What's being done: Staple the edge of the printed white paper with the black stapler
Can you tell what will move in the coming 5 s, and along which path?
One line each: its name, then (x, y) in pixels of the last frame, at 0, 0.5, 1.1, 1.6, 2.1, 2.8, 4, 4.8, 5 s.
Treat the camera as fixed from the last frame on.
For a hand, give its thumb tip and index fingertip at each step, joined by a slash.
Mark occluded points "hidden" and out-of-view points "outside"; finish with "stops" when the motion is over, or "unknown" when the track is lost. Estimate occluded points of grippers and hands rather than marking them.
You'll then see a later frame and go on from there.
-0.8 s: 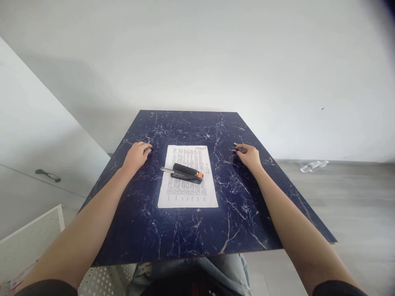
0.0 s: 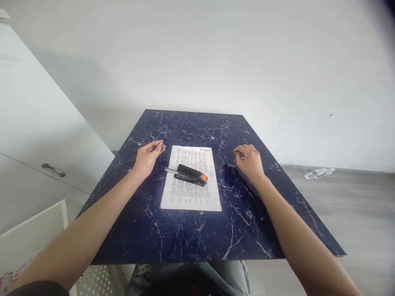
black stapler with orange button: (191, 174) (190, 174) (197, 172) stops
printed white paper: (191, 177) (191, 177) (197, 175) stops
left hand: (163, 145)/(163, 142) (171, 149)/(172, 147) (180, 165)/(183, 161) (183, 169)/(187, 167) (182, 168)/(186, 168) (183, 168)/(185, 164) (176, 169)/(178, 167) (187, 169)/(186, 166) (186, 168)/(184, 166)
right hand: (238, 154)/(231, 153) (200, 179)/(197, 165) (205, 175)/(202, 168) (207, 174)/(204, 167) (207, 174)/(204, 167) (207, 174)/(204, 167) (207, 177)/(205, 167) stops

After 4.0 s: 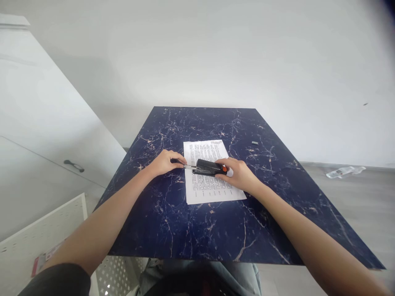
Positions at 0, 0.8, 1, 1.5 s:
left hand: (185, 167)/(188, 164) (196, 166)/(195, 163) (195, 165)/(194, 164) (184, 157)/(184, 154)

